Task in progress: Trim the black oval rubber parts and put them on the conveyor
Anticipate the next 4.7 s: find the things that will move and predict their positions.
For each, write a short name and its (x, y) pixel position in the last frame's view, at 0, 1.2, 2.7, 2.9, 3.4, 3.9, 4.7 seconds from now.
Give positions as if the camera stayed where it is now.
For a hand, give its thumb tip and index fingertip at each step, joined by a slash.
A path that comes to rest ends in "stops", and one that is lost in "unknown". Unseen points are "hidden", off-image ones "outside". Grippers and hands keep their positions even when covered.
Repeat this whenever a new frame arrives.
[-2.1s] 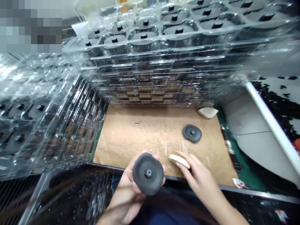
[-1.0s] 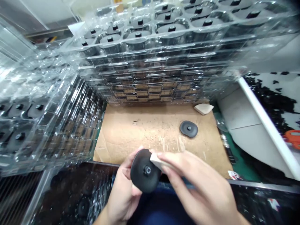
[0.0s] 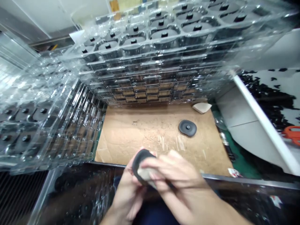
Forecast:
black oval rubber part: (143, 166) (147, 163) (139, 163) (141, 165) (136, 162) (139, 158) (146, 160)
cream wedge-shaped pad: (147, 174) (178, 161) (155, 171) (155, 170) (152, 169) (154, 152) hidden
left hand: (150, 173)/(148, 156) (134, 161)/(147, 152) (133, 164)/(138, 152) (134, 166)/(138, 151) (129, 164)/(134, 149) (132, 159)/(131, 143) (147, 161)/(146, 149)
right hand: (152, 174)/(138, 168) (179, 159)/(173, 151) (166, 172)/(150, 165) (167, 171)/(149, 164) (164, 168)/(147, 161) (164, 167)/(148, 160) (155, 161)/(144, 155)

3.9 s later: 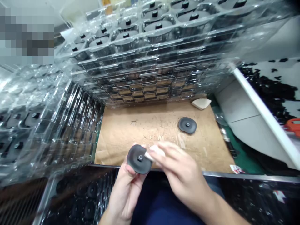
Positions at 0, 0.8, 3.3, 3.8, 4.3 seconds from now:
black oval rubber part: (139, 159) (146, 160) (151, 173) (148, 175) (137, 174)
cream wedge-shaped pad: (155, 153) hidden hidden hidden (125, 162)
left hand: (131, 160)/(131, 143) (147, 162)/(146, 148) (149, 175)/(149, 156) (144, 188)/(151, 154) (139, 171)/(138, 147)
right hand: (165, 167)/(148, 161) (156, 162)/(144, 156) (147, 165)/(137, 168) (154, 164)/(137, 167) (146, 163)/(131, 159)

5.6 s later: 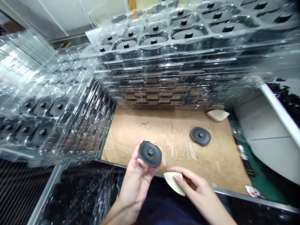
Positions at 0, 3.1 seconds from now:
cream wedge-shaped pad: (175, 182) (150, 161)
right hand: (175, 174)/(169, 172) (177, 173)/(157, 165)

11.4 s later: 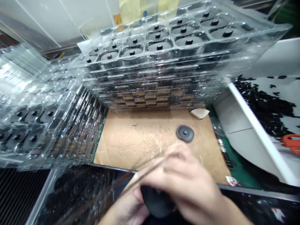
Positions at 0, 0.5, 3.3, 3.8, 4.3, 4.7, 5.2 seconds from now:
cream wedge-shaped pad: hidden (169, 160) (130, 174) (144, 166) (156, 160) (162, 158) (133, 154)
black oval rubber part: (158, 199) (146, 162) (142, 186) (143, 183) (145, 181) (141, 160) (138, 171)
left hand: (151, 191)/(164, 166) (137, 162)/(146, 152) (136, 177)/(150, 163) unknown
right hand: (161, 176)/(145, 175) (168, 164)/(165, 156) (151, 177)/(136, 171) (146, 167)/(135, 168) (145, 163)/(133, 167) (162, 157)/(156, 152) (143, 165)/(131, 156)

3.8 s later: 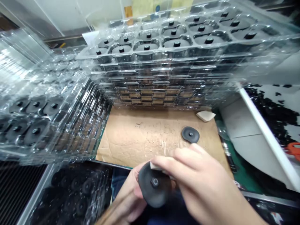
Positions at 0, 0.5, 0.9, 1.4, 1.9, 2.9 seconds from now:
cream wedge-shaped pad: (157, 166) (165, 160) (168, 157) (144, 153) (148, 171) hidden
black oval rubber part: (154, 184) (155, 181) (149, 159) (147, 170) (154, 169) (156, 183)
right hand: (161, 167)/(147, 168) (158, 163)/(144, 166) (167, 156)/(162, 151) (156, 165)/(142, 155) (165, 173)/(146, 176) (172, 174)/(152, 177)

